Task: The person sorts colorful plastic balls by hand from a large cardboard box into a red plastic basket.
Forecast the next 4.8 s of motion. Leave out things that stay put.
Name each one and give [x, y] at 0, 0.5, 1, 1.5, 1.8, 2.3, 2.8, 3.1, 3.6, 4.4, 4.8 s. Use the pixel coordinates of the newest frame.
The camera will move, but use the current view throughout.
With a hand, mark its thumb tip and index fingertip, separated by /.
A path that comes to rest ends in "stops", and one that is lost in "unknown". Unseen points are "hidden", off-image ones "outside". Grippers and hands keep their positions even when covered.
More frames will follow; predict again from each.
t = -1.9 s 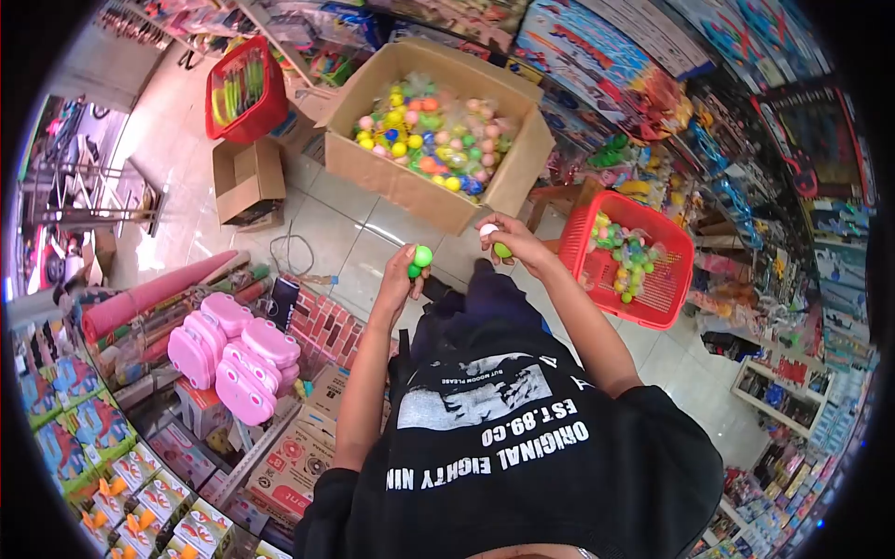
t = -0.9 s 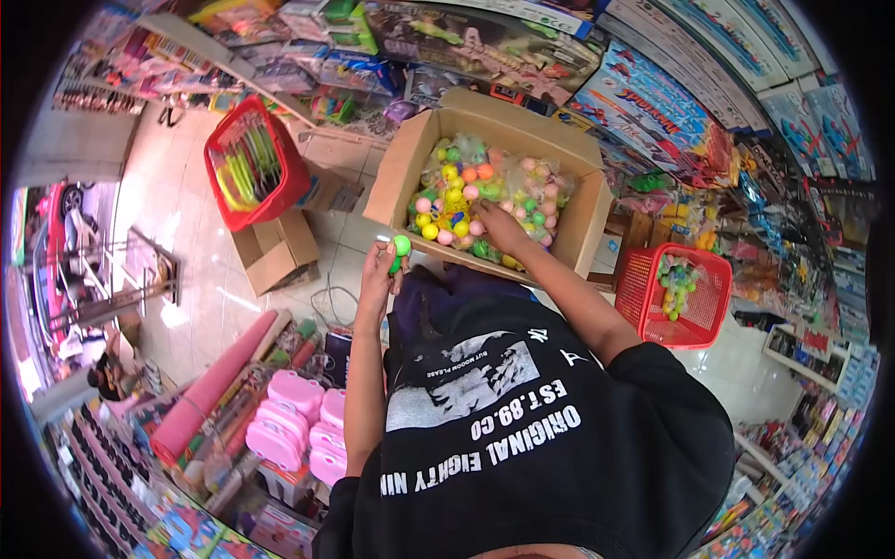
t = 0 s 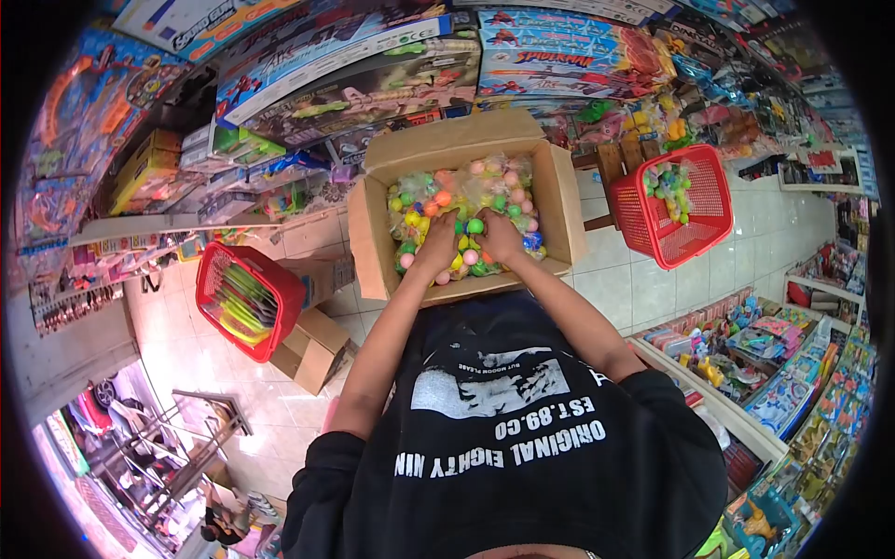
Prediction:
bag of yellow balls: hidden hidden hidden hidden hidden [645, 239] [645, 239] [645, 239] [650, 240] [678, 214] [671, 212]
left hand: [457, 233]/[457, 213] [460, 256]/[459, 234] [438, 324]/[434, 326] [437, 323]/[431, 328] [543, 332]/[539, 325] [535, 309]/[525, 313] [636, 206]/[628, 200] [687, 203]/[682, 196] [652, 247]/[643, 247] [682, 206]/[681, 204] [670, 207]/[661, 206]
right hand: [477, 237]/[481, 220] [494, 253]/[499, 238] [525, 357]/[534, 340] [553, 411]/[550, 411] [576, 403]/[574, 404] [608, 392]/[606, 392] [696, 292]/[692, 294] [713, 215]/[711, 211] [658, 241]/[649, 237] [674, 229]/[664, 208] [685, 218]/[676, 212]

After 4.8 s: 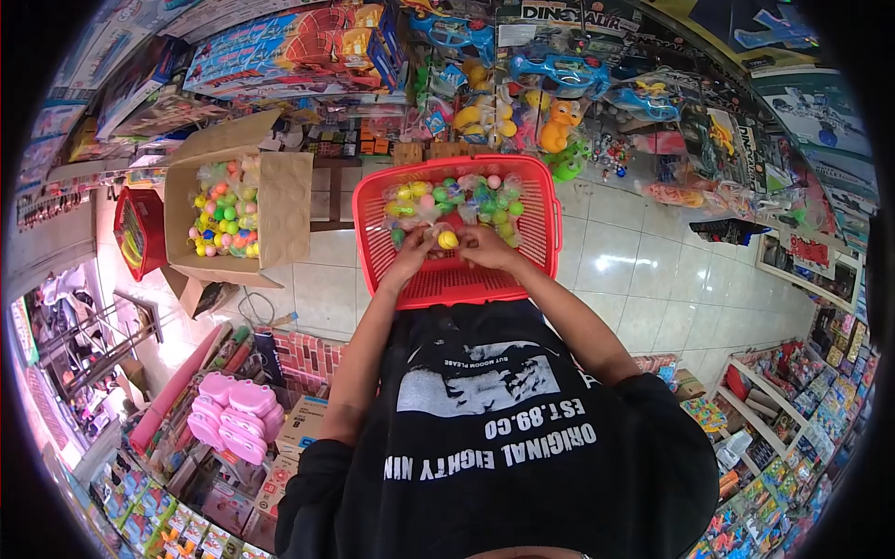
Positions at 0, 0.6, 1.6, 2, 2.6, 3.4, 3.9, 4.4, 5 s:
bag of yellow balls: [445, 240] [426, 250] [297, 324] [258, 369] [211, 332] [169, 248] [212, 189] hidden hidden
bag of blue-green balls: hidden [478, 196] [351, 267] [281, 311] [215, 277] [216, 195] hidden hidden hidden
left hand: [437, 234]/[439, 229] [430, 243]/[429, 235] [302, 316]/[303, 312] [251, 361]/[259, 360] [203, 330]/[208, 319] [160, 249]/[166, 240] [209, 192]/[208, 178] [180, 202]/[179, 188] [216, 292]/[219, 293]
right hand: [457, 253]/[456, 242] [480, 207]/[487, 198] [337, 280]/[340, 254] [273, 325]/[280, 306] [210, 287]/[210, 266] [220, 198]/[219, 186] [221, 189]/[225, 178] [231, 204]/[233, 187] [337, 299]/[347, 303]

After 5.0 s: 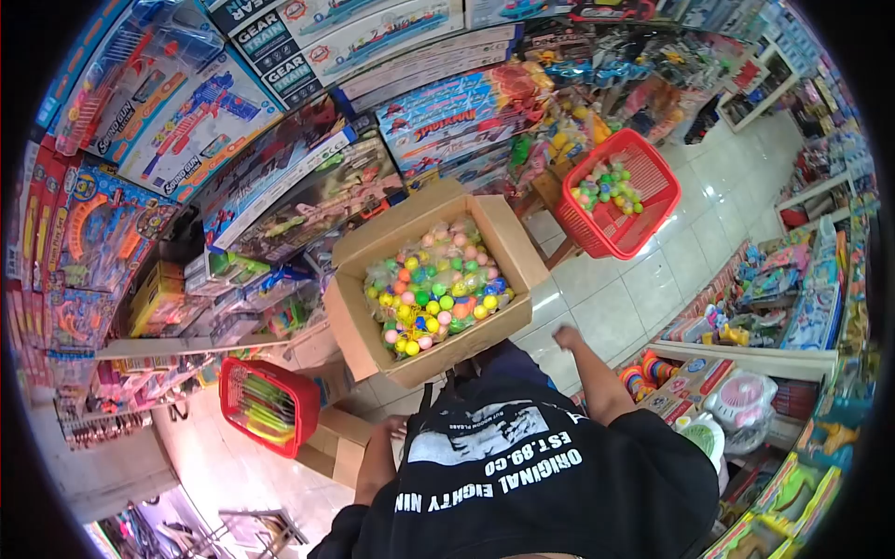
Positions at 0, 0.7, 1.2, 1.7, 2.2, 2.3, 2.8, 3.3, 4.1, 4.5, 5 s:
left hand: [411, 417]/[411, 420] [435, 396]/[436, 394] [497, 364]/[493, 365] [543, 317]/[536, 319] [541, 231]/[536, 235] [549, 209]/[544, 210] [614, 194]/[609, 194] [626, 211]/[616, 207] [619, 205]/[606, 201] [620, 202]/[610, 197] [628, 194]/[616, 196]
right hand: [551, 334]/[558, 335] [584, 400]/[587, 399] [617, 404]/[616, 404] [645, 369]/[642, 374] [688, 246]/[687, 249] [691, 211]/[690, 209] [624, 204]/[621, 201] [620, 215]/[619, 212] [618, 173]/[610, 166] [615, 182]/[609, 173] [639, 176]/[626, 182]

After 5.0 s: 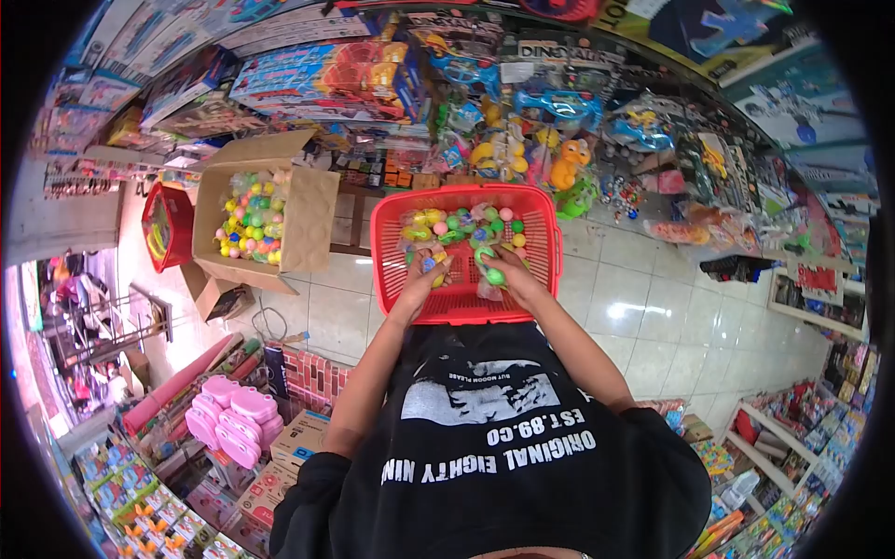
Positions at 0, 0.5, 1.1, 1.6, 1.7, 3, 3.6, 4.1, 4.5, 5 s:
bag of blue and yellow balls: [435, 266] [366, 298] [268, 361] [236, 345] [222, 331] [210, 236] [279, 240] [283, 238] [283, 238] hidden
bag of bright green balls: [489, 268] [421, 269] [290, 317] [245, 279] [241, 258] [232, 222] hidden hidden hidden hidden
left hand: [447, 263]/[439, 254] [377, 297]/[375, 287] [269, 352]/[270, 351] [235, 336]/[238, 334] [222, 322]/[224, 321] [204, 243]/[207, 227] [256, 245]/[257, 239] [230, 244]/[234, 234] [201, 236]/[204, 236] [232, 297]/[233, 299]
right hand: [486, 255]/[482, 248] [408, 261]/[403, 263] [276, 308]/[280, 311] [234, 266]/[238, 268] [231, 243]/[235, 245] [227, 235]/[235, 225] [286, 242]/[296, 237] [278, 243]/[285, 231] [288, 301]/[294, 302] [314, 400]/[313, 402]

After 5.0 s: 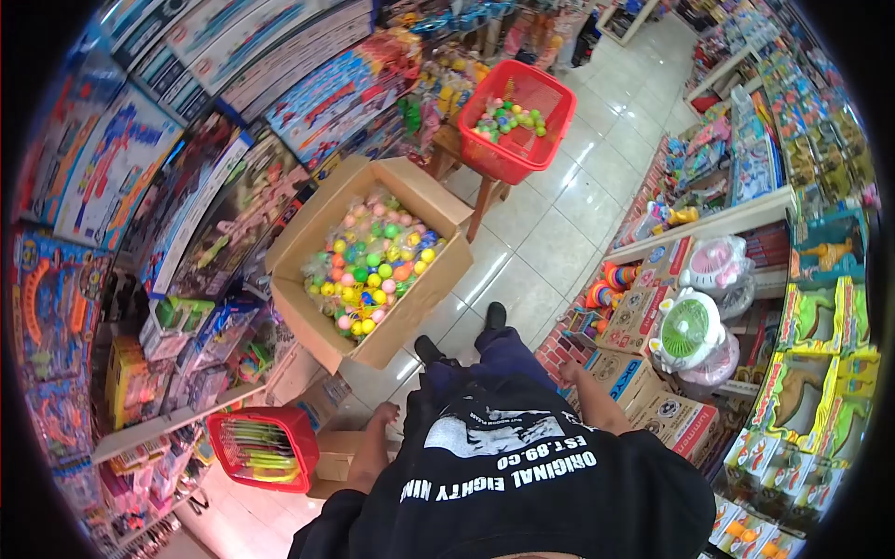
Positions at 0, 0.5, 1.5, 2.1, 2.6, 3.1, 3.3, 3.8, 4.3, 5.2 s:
bag of green and blue balls: hidden hidden hidden hidden hidden [522, 118] [519, 129] [518, 139] [517, 135] [553, 279]
bag of light green balls: hidden hidden hidden hidden hidden hidden hidden [489, 117] [528, 110] [546, 265]
left hand: [398, 410]/[401, 413] [455, 321]/[454, 322] [491, 223]/[488, 231] [497, 110]/[492, 108] [517, 147]/[497, 142] [525, 111]/[511, 110] [521, 121]/[507, 119] [514, 132]/[507, 133] [513, 129]/[506, 128] [558, 268]/[536, 271]
right hand: [557, 369]/[557, 375] [582, 335]/[582, 338] [612, 245]/[611, 250] [542, 98]/[537, 96] [514, 126]/[510, 121] [526, 109]/[529, 115] [515, 114]/[519, 120] [488, 115]/[484, 116] [511, 95]/[504, 95] [538, 261]/[532, 266]

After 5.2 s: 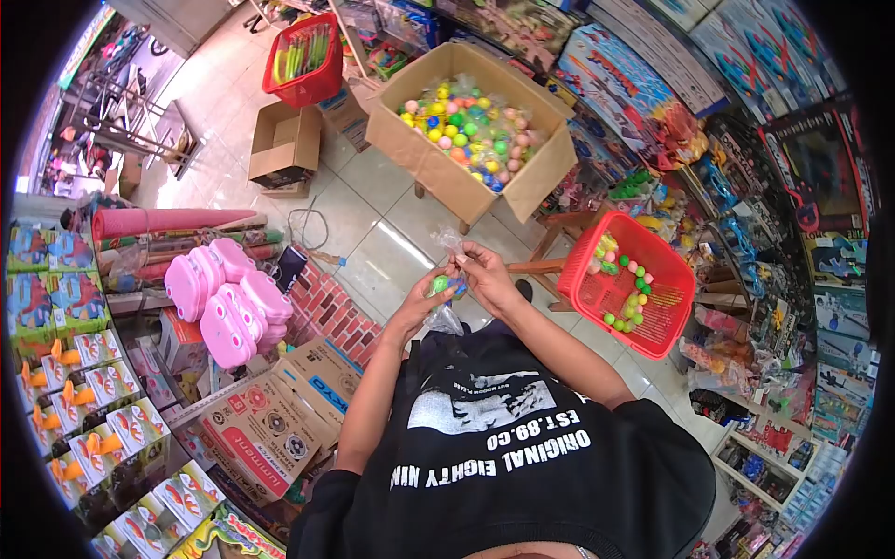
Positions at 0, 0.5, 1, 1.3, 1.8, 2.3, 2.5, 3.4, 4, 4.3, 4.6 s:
bag of green and blue balls: [443, 291] [391, 248] [368, 140] [362, 117] [382, 64] [431, 65] [447, 77] [472, 103] hidden hidden hidden
bag of light green balls: [454, 268] [407, 230] [411, 129] [435, 103] [443, 86] hidden hidden hidden hidden hidden hidden
left hand: [454, 290]/[454, 272] [396, 238]/[402, 229] [374, 130]/[379, 127] [366, 95]/[375, 102] [382, 52]/[395, 57] [425, 57]/[441, 51] [440, 70]/[455, 62] [423, 57]/[431, 49] [336, 170]/[332, 172] [342, 173]/[340, 176] [381, 187]/[376, 184]
right hand: [460, 258]/[454, 251] [416, 223]/[415, 216] [409, 121]/[411, 127] [430, 96]/[445, 96] [428, 95]/[433, 93] [436, 67]/[434, 74] [446, 74]/[450, 81] [478, 122]/[486, 114] [391, 288]/[401, 297] [353, 313]/[355, 320] [385, 331]/[384, 336]

